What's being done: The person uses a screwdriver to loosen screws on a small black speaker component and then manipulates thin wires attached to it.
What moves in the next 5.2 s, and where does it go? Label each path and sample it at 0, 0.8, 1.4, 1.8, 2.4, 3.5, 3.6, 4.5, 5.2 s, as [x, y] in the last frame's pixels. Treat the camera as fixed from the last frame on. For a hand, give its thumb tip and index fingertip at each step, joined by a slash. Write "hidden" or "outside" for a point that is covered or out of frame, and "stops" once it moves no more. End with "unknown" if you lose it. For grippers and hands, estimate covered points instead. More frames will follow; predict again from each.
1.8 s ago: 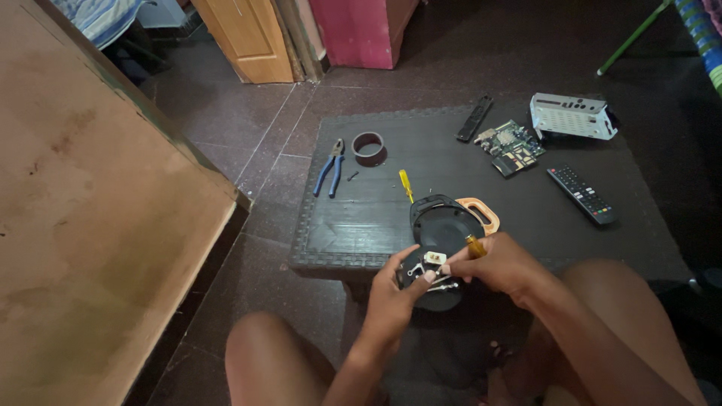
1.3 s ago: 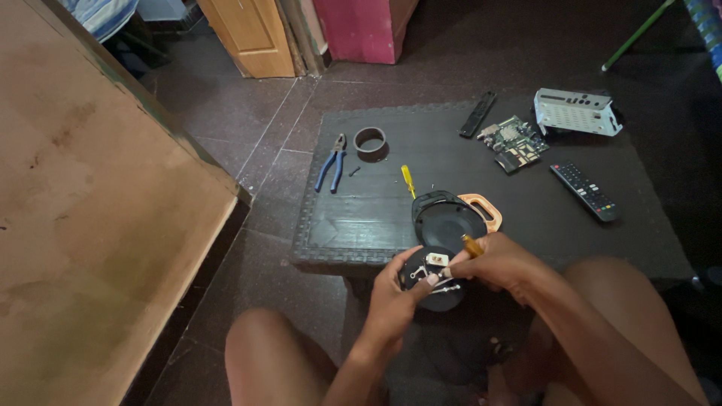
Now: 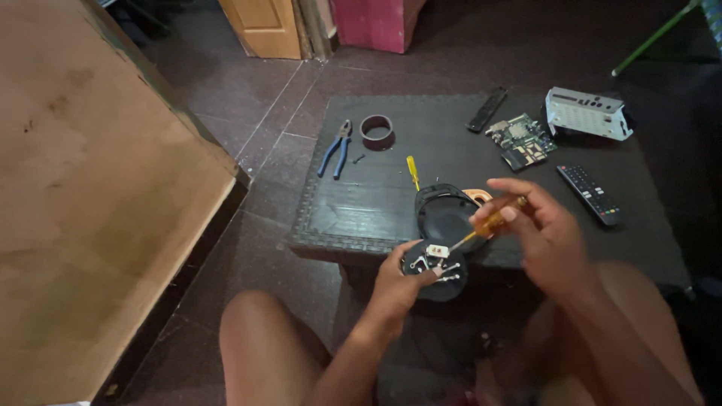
amber-handled screwdriver: [487, 226] [477, 226] [475, 227] [474, 227] [475, 229] [477, 230] [478, 230] [464, 232] [454, 237]
right hand: [506, 206]/[492, 185] [469, 232]/[469, 194] [465, 232]/[465, 195] [464, 232]/[464, 199] [465, 232]/[466, 201] [469, 230]/[472, 207] [468, 231]/[471, 208] [451, 239]/[455, 195] [449, 243]/[447, 211]

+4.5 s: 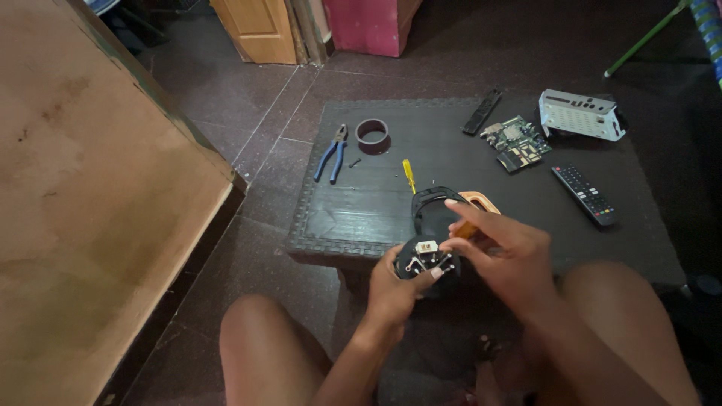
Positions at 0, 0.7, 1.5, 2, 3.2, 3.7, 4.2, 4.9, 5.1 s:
amber-handled screwdriver: [460, 235] [450, 240] [456, 238] [458, 237] [449, 241] stops
left hand: [439, 273]/[424, 248] [434, 271]/[418, 246] [434, 272]/[418, 245] [435, 272]/[418, 246] [430, 271]/[413, 244] stops
right hand: [447, 242]/[451, 197] [445, 246]/[443, 214] [471, 231]/[449, 209] [472, 230]/[451, 211] [448, 245]/[450, 215] [447, 248]/[439, 216] [456, 241]/[444, 205] [450, 252]/[440, 203] [453, 247]/[446, 219]

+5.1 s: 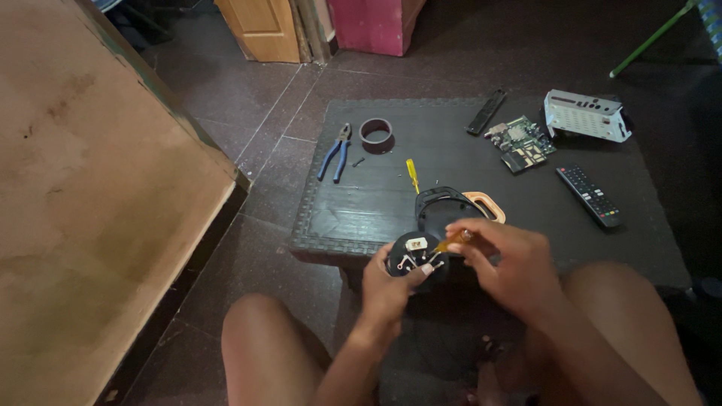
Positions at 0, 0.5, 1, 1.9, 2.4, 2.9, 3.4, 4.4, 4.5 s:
amber-handled screwdriver: [449, 242] [453, 239] [458, 239] [451, 243] [456, 241] [457, 244] [458, 239] stops
right hand: [458, 247]/[451, 219] [461, 242]/[453, 209] [472, 237]/[455, 202] [465, 245]/[456, 221] [459, 243]/[458, 208] [455, 244]/[462, 227] [460, 244]/[455, 208] [457, 240]/[467, 203] [454, 240]/[468, 204]

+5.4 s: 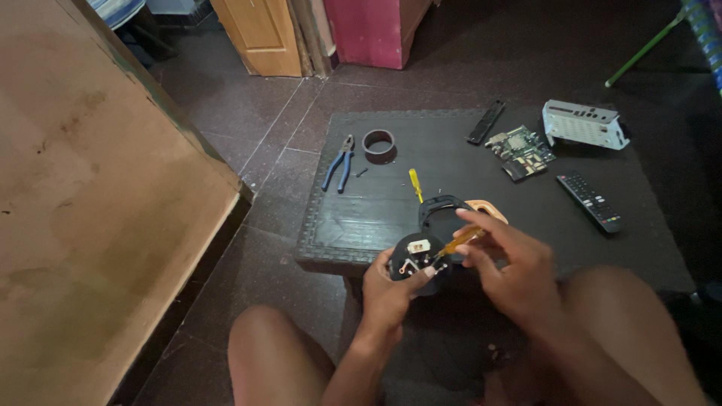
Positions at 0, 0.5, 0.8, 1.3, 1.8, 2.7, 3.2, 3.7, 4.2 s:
right hand: [465, 248]/[462, 209] [465, 247]/[464, 207] [465, 246]/[463, 207] [466, 246]/[461, 209] [463, 248]/[461, 208] [463, 250]/[446, 217] [466, 244]/[456, 212] [465, 247]/[459, 213] [459, 247]/[454, 218]

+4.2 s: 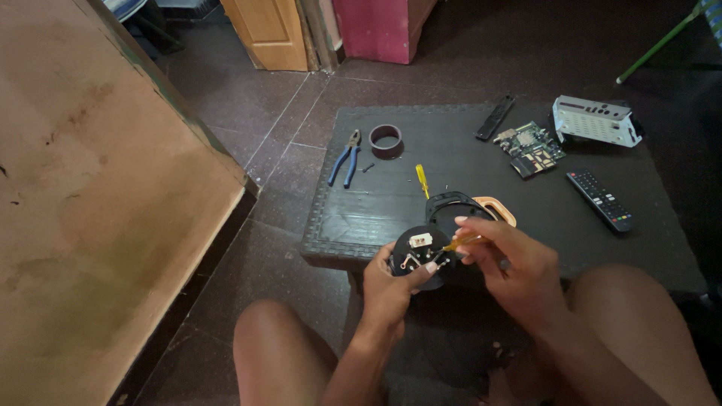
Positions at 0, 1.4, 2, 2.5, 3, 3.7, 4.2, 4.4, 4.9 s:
round black speaker component with white connector: [423, 256] [421, 262] [421, 258] [441, 264] [487, 262] [460, 247] [437, 238] stops
amber-handled screwdriver: [458, 242] [462, 245] [495, 221] [558, 241] [558, 235] [559, 224] stops
left hand: [434, 267]/[415, 242] [433, 272]/[416, 245] [433, 269]/[416, 244] [441, 264]/[435, 249] [487, 271]/[478, 248] [469, 259]/[454, 234] [446, 251]/[434, 227] stops
right hand: [468, 244]/[464, 215] [462, 249]/[466, 229] [505, 220]/[509, 221] [555, 252]/[554, 236] [548, 236]/[545, 224] [471, 247]/[467, 238] [450, 238]/[455, 237] [451, 238]/[457, 238] [451, 239]/[451, 230]

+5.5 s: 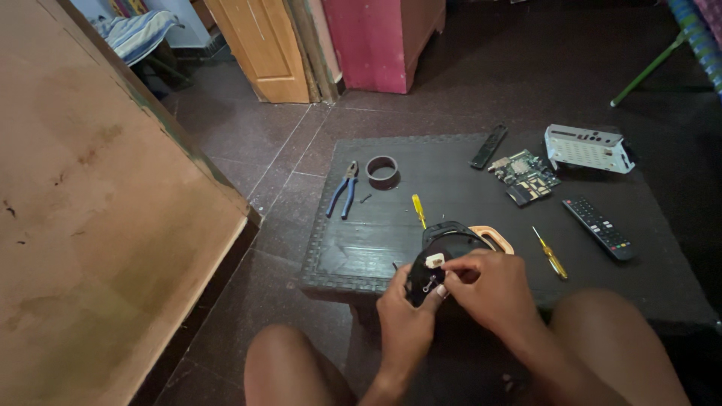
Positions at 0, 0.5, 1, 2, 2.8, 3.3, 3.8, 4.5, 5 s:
round black speaker component with white connector: [434, 276] [440, 276] [441, 276] [437, 286] [434, 286] [435, 288] [426, 276] [379, 246] [373, 249]
left hand: [445, 285]/[433, 266] [450, 288]/[438, 263] [449, 288]/[435, 266] [443, 288]/[433, 278] [438, 287]/[432, 270] [440, 289]/[432, 274] [428, 277]/[420, 262] [378, 250]/[371, 238] [360, 251]/[368, 243]
right hand: [450, 276]/[446, 263] [456, 273]/[453, 259] [455, 266]/[466, 264] [448, 278]/[449, 270] [451, 273]/[449, 272] [446, 279]/[445, 275] [457, 259]/[454, 255] [417, 299]/[412, 316] [478, 256]/[459, 257]

